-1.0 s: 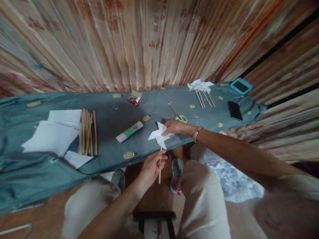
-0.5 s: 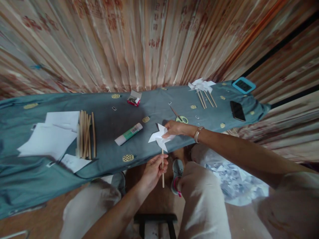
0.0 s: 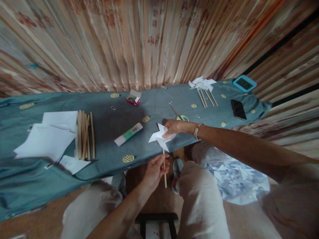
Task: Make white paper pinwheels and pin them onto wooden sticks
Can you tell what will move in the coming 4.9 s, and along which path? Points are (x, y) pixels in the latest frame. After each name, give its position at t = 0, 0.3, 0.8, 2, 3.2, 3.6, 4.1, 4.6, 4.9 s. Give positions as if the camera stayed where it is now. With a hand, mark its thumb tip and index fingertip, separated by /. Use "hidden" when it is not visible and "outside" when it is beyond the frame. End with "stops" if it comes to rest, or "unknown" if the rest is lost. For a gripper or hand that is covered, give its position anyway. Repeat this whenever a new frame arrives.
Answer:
white paper pinwheel on a wooden stick: (162, 139) (162, 140) (163, 139) (164, 118) (173, 115) (171, 115) (167, 111) (172, 114) (172, 115)
left hand: (168, 155)/(169, 158) (168, 155)/(169, 157) (168, 155)/(170, 157) (167, 137)/(168, 138) (170, 139)/(168, 137) (169, 137)/(167, 135) (166, 134)/(164, 132) (168, 137)/(166, 135) (169, 138)/(167, 136)
right hand: (163, 139)/(166, 137) (163, 140)/(166, 136) (162, 136)/(167, 136) (188, 110)/(179, 111) (190, 108)/(186, 109) (182, 110)/(182, 111) (177, 112)/(177, 113) (182, 106)/(180, 105) (180, 108)/(181, 108)

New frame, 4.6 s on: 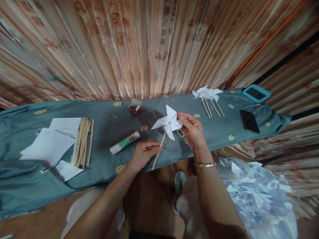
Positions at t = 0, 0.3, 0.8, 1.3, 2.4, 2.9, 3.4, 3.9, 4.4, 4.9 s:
white paper pinwheel on a wooden stick: (168, 125) (169, 126) (165, 121) (162, 119) (159, 117) (161, 120) (157, 117) stops
left hand: (164, 149)/(162, 146) (164, 150)/(163, 148) (162, 146)/(160, 143) (160, 144)/(159, 141) (158, 143)/(156, 139) (159, 145)/(158, 142) (157, 142)/(155, 139) stops
right hand: (179, 118)/(178, 115) (176, 119)/(178, 119) (173, 122)/(176, 125) (166, 127)/(166, 129) (163, 129)/(165, 130) (179, 117)/(179, 114) (173, 120)/(174, 120) (165, 125)/(167, 126) (162, 127)/(163, 128) (158, 131)/(158, 132)

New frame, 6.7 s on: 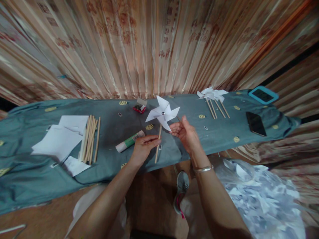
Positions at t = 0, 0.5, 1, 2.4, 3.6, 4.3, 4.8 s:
right hand: (183, 115)/(171, 128) (186, 115)/(166, 130) (196, 111)/(184, 113) (190, 114)/(175, 123) (193, 113)/(180, 123) (199, 112)/(187, 115) (193, 113)/(182, 120)

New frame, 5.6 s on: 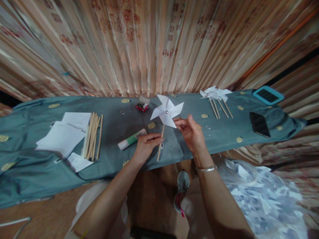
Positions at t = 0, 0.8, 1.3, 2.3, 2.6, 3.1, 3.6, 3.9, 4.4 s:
white paper pinwheel on a wooden stick: (166, 115) (166, 114) (168, 116) (166, 114) (165, 114) (164, 113) (157, 109) (148, 104) (165, 102)
left hand: (166, 139)/(163, 136) (167, 140)/(164, 136) (167, 140)/(164, 138) (165, 139)/(163, 136) (165, 139)/(162, 136) (165, 138)/(162, 135) (162, 134)/(161, 132) (158, 132)/(156, 129) (156, 135)/(154, 129)
right hand: (190, 115)/(178, 123) (180, 119)/(170, 126) (207, 111)/(194, 118) (191, 114)/(184, 118) (181, 117)/(174, 121) (177, 120)/(168, 125) (165, 130)/(164, 134) (152, 145)/(158, 148) (163, 138)/(167, 143)

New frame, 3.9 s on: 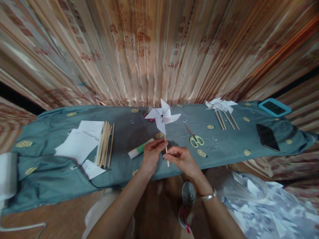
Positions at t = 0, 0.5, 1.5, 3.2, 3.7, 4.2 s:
white paper pinwheel on a wooden stick: (162, 119) (176, 116) (210, 107) stops
left hand: (168, 142)/(166, 140) (167, 146)/(164, 139) (174, 157)/(171, 148) (96, 213)/(102, 219) (94, 150)/(92, 142) (86, 148)/(88, 146)
right hand: (163, 156)/(167, 159) (172, 148)/(176, 153) (214, 122)/(218, 122) (171, 137)/(175, 131) stops

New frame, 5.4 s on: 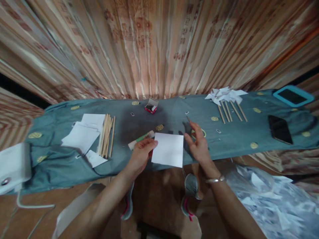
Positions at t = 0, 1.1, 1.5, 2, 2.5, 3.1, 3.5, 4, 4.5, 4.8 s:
square sheet of white paper: (168, 149) (172, 143) (172, 143) (171, 142) (171, 142) (172, 143) (173, 144) (175, 146) (177, 145) (177, 149)
left hand: (160, 142)/(156, 144) (165, 147)/(167, 145) (166, 147)/(168, 141) (172, 159)/(173, 148) (172, 160)/(173, 149) (163, 160)/(164, 151) (159, 161)/(159, 152) (167, 154)/(172, 141) (173, 152)/(174, 153) (171, 157)/(173, 156)
right hand: (186, 135)/(189, 123) (178, 145)/(177, 147) (177, 142)/(177, 144) (178, 141)/(178, 144) (177, 140)/(178, 143) (184, 147)/(184, 140) (189, 148)/(185, 142) (182, 153)/(181, 154) (188, 156)/(182, 153) (188, 158)/(180, 152)

